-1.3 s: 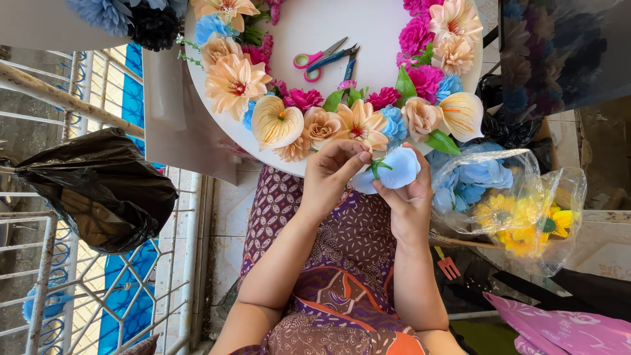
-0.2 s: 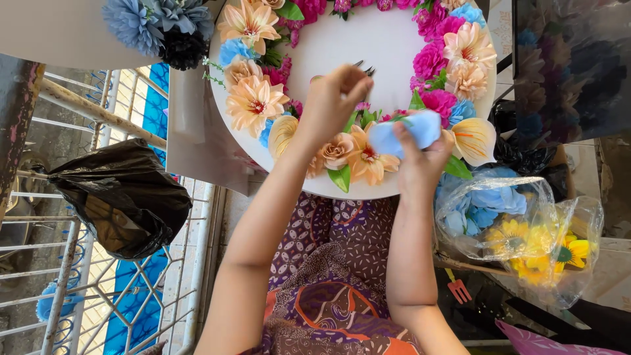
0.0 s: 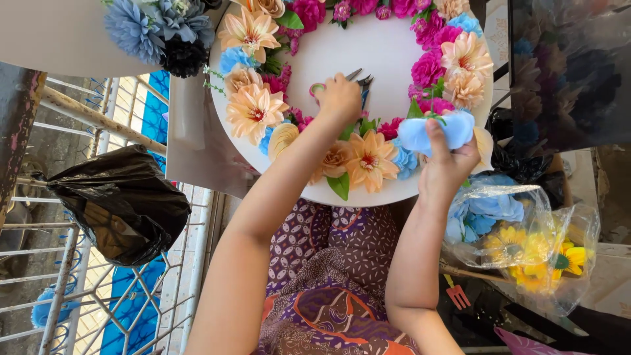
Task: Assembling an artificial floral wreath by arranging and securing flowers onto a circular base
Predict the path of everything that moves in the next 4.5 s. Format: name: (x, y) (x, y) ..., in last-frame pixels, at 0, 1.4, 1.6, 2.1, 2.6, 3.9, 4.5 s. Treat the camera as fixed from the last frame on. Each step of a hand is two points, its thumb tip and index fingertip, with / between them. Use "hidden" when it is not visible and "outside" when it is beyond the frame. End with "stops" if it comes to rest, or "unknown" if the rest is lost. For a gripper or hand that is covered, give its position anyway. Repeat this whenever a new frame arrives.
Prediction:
light blue artificial flower: (436, 131) (422, 175) (421, 178) (414, 178) (413, 180) (402, 171) (413, 114)
blue-handled cutting pliers: (363, 89) (369, 182) (368, 183) (360, 183) (359, 184) (340, 169) (355, 78)
left hand: (353, 96)/(349, 95) (376, 206)/(369, 158) (375, 209)/(368, 162) (369, 201)/(359, 159) (367, 205)/(361, 164) (354, 191)/(339, 150) (361, 97)/(339, 70)
right hand: (430, 123)/(445, 117) (412, 169)/(429, 155) (411, 170)/(429, 154) (404, 172)/(420, 163) (401, 173)/(418, 164) (389, 172)/(410, 151) (406, 119)/(423, 105)

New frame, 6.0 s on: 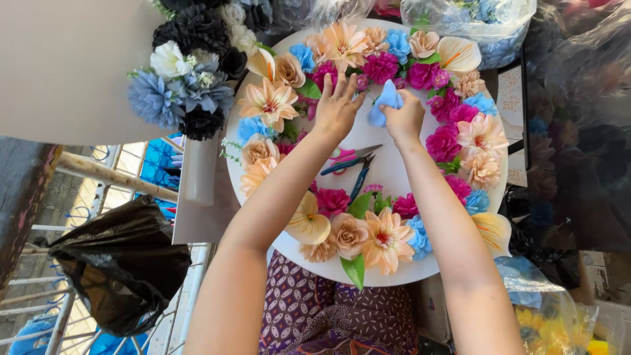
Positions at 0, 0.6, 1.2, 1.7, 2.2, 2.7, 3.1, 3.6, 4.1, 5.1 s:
light blue artificial flower: (385, 103) (344, 92) (353, 81) (348, 77) (350, 72) (353, 72) (352, 71) (357, 75) (353, 74) (354, 71)
left hand: (351, 107)/(362, 94) (329, 98)/(330, 84) (326, 95)/(329, 83) (326, 94)/(328, 81) (332, 88)/(334, 81) (337, 86)/(340, 82) (341, 82)/(346, 69) (341, 74)/(344, 72) (337, 80)/(338, 79) (345, 77)/(347, 71)
right hand: (385, 106)/(392, 94) (342, 97)/(346, 85) (354, 80)/(357, 74) (349, 70)/(351, 67) (348, 65)/(355, 65) (354, 81)/(352, 77) (356, 75)/(351, 77) (352, 87)/(357, 55) (381, 85)/(374, 73) (373, 74)/(363, 65)

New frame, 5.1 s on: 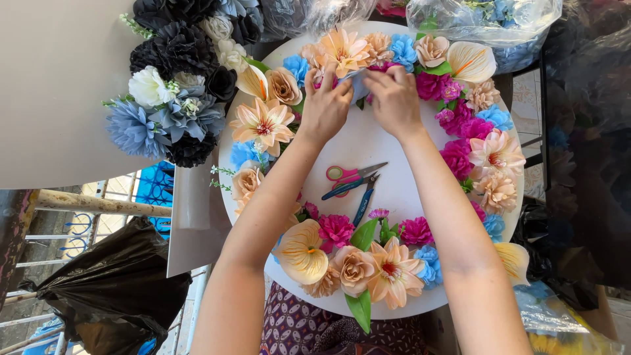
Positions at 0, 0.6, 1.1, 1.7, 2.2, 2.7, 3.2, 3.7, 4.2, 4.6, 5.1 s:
light blue artificial flower: hidden hidden hidden hidden hidden outside (443, 333) (414, 337) (387, 297) (406, 187) (398, 112)
left hand: (346, 94)/(348, 87) (356, 159)/(361, 148) (442, 290)/(465, 272) (505, 347)/(525, 347) (504, 353)/(515, 353) outside (432, 334)/(433, 315) outside (380, 315)/(382, 306) (404, 207)/(395, 203) (388, 110)/(406, 103)
right hand: (376, 89)/(365, 79) (433, 136)/(422, 124) (508, 323)/(513, 306) outside/(510, 353) outside outside outside/(478, 347) (405, 351)/(417, 341) (383, 321)/(395, 311) (428, 212)/(434, 193) (438, 133)/(433, 115)

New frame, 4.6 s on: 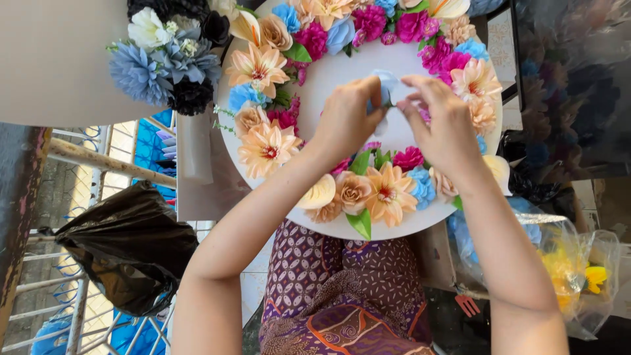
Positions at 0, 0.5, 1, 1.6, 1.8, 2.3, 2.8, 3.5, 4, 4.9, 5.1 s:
light blue artificial flower: (383, 91) (376, 49) (401, 46) (412, 50) stops
left hand: (382, 111)/(374, 106) (367, 46)/(383, 38) (390, 56)/(406, 47) (410, 57)/(413, 45) (414, 54)/(415, 41) (403, 56)/(406, 52) (407, 58)/(417, 51) (436, 70)/(446, 56) (472, 157)/(491, 144) (496, 238)/(514, 235) (492, 239)/(508, 236)
right hand: (400, 100)/(404, 81) (416, 72)/(411, 56) (445, 56)/(442, 40) (439, 59)/(436, 39) (438, 58)/(435, 37) (451, 44)/(450, 20) (444, 55)/(433, 36) (455, 85)/(464, 50) (500, 177)/(519, 140) (511, 243)/(508, 232) (515, 251)/(508, 237)

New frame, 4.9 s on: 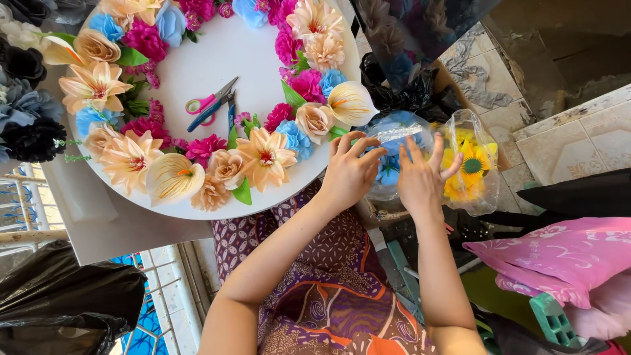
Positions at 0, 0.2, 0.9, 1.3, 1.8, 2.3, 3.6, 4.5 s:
light blue artificial flower: hidden hidden (342, 173) (259, 149) (243, 86) (261, 47) (288, 87) (288, 115)
left hand: (375, 160)/(385, 152) (373, 163)/(381, 154) (339, 175)/(353, 150) (253, 146)/(251, 130) (229, 81)/(235, 68) (250, 40)/(259, 34) (284, 72)/(294, 76) (285, 105)/(299, 107)
right hand: (405, 160)/(401, 151) (410, 165)/(402, 155) (350, 190)/(342, 176) (274, 169)/(263, 150) (273, 80)/(260, 62) (303, 61)/(299, 47) (315, 54)/(322, 5) (326, 112)/(328, 113)

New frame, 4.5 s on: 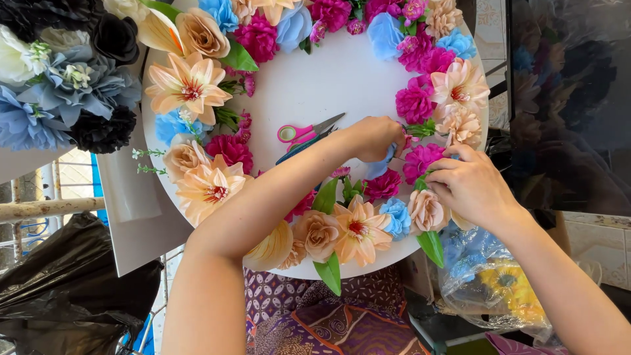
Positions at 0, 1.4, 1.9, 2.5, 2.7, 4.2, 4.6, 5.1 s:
light blue artificial flower: (380, 162) (385, 155) (400, 151) (407, 138) (417, 137) (413, 148) stops
left hand: (380, 150)/(395, 158) (383, 154)/(411, 131) (399, 147)/(415, 128) (401, 141)/(412, 102) (404, 138)/(416, 105) (459, 263)/(496, 245) (491, 300)/(516, 303) (470, 288)/(487, 283)
right hand: (432, 183)/(433, 183) (432, 179)/(427, 176) (430, 181)/(424, 177) (462, 169)/(476, 134) (459, 169)/(471, 137) (535, 284)/(523, 261) (490, 287)/(489, 269) (513, 309)/(505, 282)

